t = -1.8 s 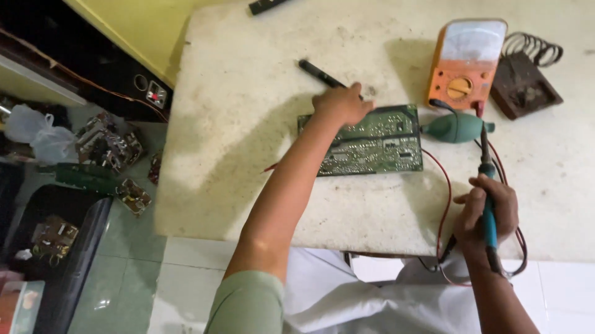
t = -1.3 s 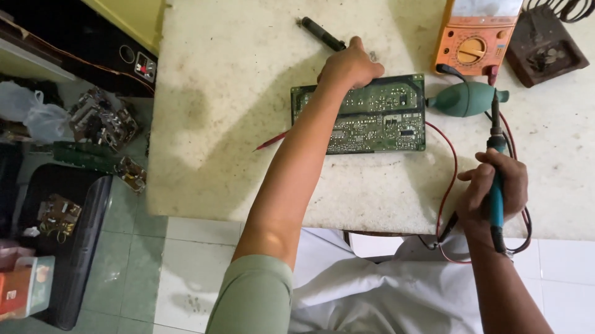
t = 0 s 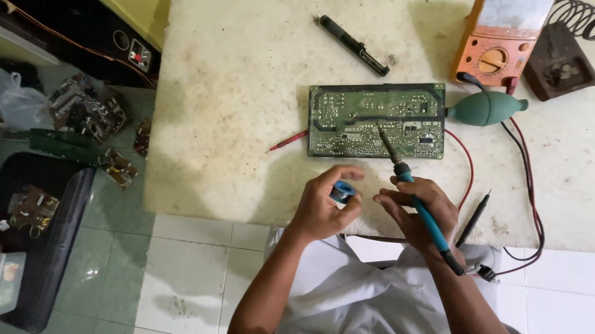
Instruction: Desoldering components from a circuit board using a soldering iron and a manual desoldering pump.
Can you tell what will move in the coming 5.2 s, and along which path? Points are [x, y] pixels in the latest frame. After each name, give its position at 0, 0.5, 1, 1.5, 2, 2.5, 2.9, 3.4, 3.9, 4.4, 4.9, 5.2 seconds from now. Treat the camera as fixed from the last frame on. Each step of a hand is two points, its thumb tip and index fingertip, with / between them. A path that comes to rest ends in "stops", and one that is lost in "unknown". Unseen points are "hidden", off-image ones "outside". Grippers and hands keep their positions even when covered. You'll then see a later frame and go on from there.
teal soldering iron: [418, 202] [426, 190] [422, 194] [416, 191] [414, 191] [414, 191] [417, 193] [416, 192] [417, 193] [421, 194] stops
blue solder wire spool: [342, 192] [315, 182] [312, 174] [313, 173] [316, 173] stops
left hand: [359, 200]/[361, 184] [341, 188]/[338, 183] [333, 160]/[327, 163] [333, 157]/[327, 162] [335, 156]/[329, 160] [338, 158]/[331, 161] [337, 159]/[330, 161] [341, 160]/[334, 162] stops
right hand: [382, 200]/[400, 185] [384, 189]/[410, 170] [410, 181]/[410, 174] [402, 179]/[401, 173] [400, 179]/[399, 174] [397, 179]/[398, 173] [402, 179]/[402, 174] [402, 178]/[401, 173] [402, 179]/[402, 174] [406, 178]/[406, 173] stops

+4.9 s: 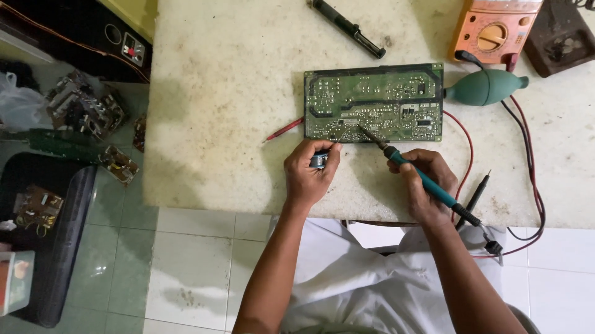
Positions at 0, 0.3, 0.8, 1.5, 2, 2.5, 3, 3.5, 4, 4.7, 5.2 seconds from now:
teal soldering iron: [419, 175] [420, 176] [431, 177] [430, 177] [434, 178] [433, 178] [437, 179] [436, 178] [440, 181] stops
blue solder wire spool: [320, 160] [316, 161] [329, 159] [336, 156] [337, 157] [340, 157] [338, 157] [342, 157] [340, 159] [346, 157] [346, 158]
left hand: [339, 145]/[333, 148] [339, 146]/[333, 148] [347, 142]/[342, 147] [353, 142]/[349, 148] [354, 142]/[350, 147] [358, 142]/[352, 148] [358, 142]/[352, 148] [362, 142]/[354, 146] [360, 143]/[353, 147] [364, 143]/[357, 146] [365, 145]/[357, 148]
right hand: [404, 160]/[403, 155] [405, 161]/[405, 157] [418, 163]/[418, 159] [416, 162]/[414, 157] [421, 163]/[419, 158] [419, 163]/[418, 157] [425, 165]/[424, 160] stops

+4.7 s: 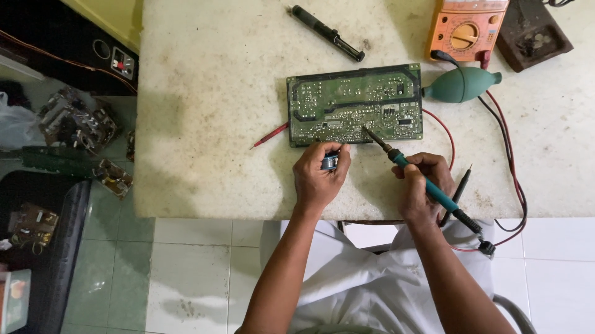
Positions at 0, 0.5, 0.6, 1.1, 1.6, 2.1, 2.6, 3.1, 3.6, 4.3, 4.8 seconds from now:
teal soldering iron: [422, 179] [423, 181] [424, 181] [423, 179] [423, 179] [423, 178] [421, 171] [418, 170] stops
blue solder wire spool: [330, 161] [331, 163] [331, 164] [331, 162] [333, 162] [333, 163] [328, 149] stops
left hand: [347, 147]/[340, 150] [348, 148]/[341, 152] [347, 148]/[341, 152] [348, 148]/[341, 152] [349, 148]/[343, 150] [350, 148]/[344, 152] [344, 133]/[340, 137] stops

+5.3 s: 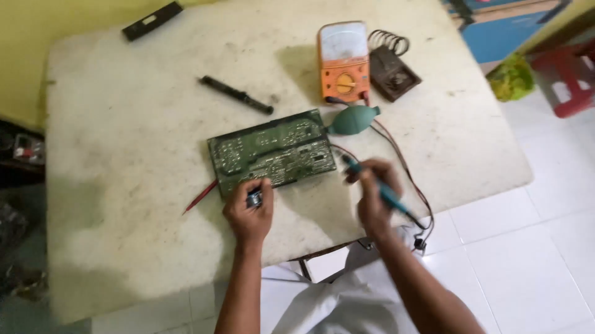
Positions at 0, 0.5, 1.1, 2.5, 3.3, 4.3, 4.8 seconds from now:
teal soldering iron: [377, 184] [439, 67] [439, 86] [416, 67] stops
blue solder wire spool: [254, 198] [258, 196] [268, 191] [179, 168] [185, 166] [182, 168] [192, 166]
left hand: [266, 179]/[262, 185] [266, 181]/[263, 186] [266, 177]/[264, 183] [190, 156]/[190, 154] [194, 155]/[193, 154] [189, 155]/[188, 153] [198, 156]/[198, 157]
right hand: [364, 167]/[359, 167] [432, 59]/[432, 61] [420, 68]/[417, 75] [362, 145]/[370, 121] [358, 145]/[364, 139] [361, 145]/[365, 144] [361, 145]/[365, 139]

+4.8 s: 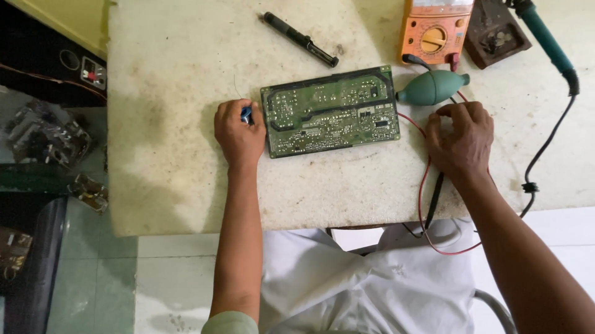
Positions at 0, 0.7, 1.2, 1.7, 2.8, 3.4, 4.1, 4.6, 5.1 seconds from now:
blue solder wire spool: [246, 114] [245, 115] [244, 114] [244, 113] [239, 125] [237, 135] stops
black desoldering pump: [300, 39] [300, 39] [300, 39] [300, 39] [298, 34] [387, 180] [406, 256] [274, 84] [244, 72]
left hand: [252, 104]/[251, 106] [251, 102]/[249, 103] [253, 102]/[250, 103] [252, 101]/[249, 102] [249, 144]/[246, 129] [324, 217]/[294, 184] [389, 275]/[380, 243] [272, 109]/[261, 88] [271, 131]/[260, 115]
right hand: [434, 121]/[440, 114] [433, 116]/[441, 117] [432, 118]/[440, 116] [434, 119]/[439, 118] [313, 52]/[317, 44] [428, 203]/[419, 204] [413, 265]/[412, 243] [446, 107]/[458, 63] [439, 179]/[451, 167]

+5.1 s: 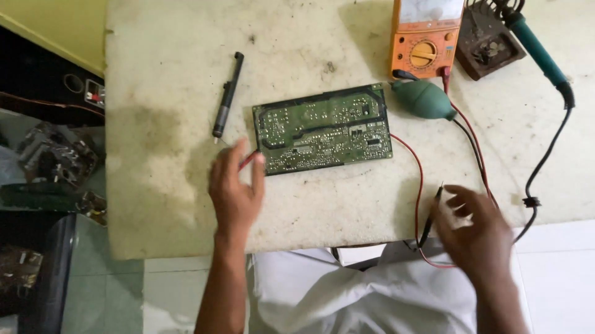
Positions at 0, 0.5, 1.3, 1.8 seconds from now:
red multimeter probe with lead: [248, 160] [248, 160] [336, 166] [329, 174]
black multimeter probe with lead: [431, 215] [460, 223] hidden hidden
left hand: [260, 157]/[248, 142] [290, 190]/[284, 181] [295, 159]/[291, 147] [362, 211]/[367, 204]
right hand: [434, 199]/[446, 186] [458, 237]/[452, 222] outside unknown

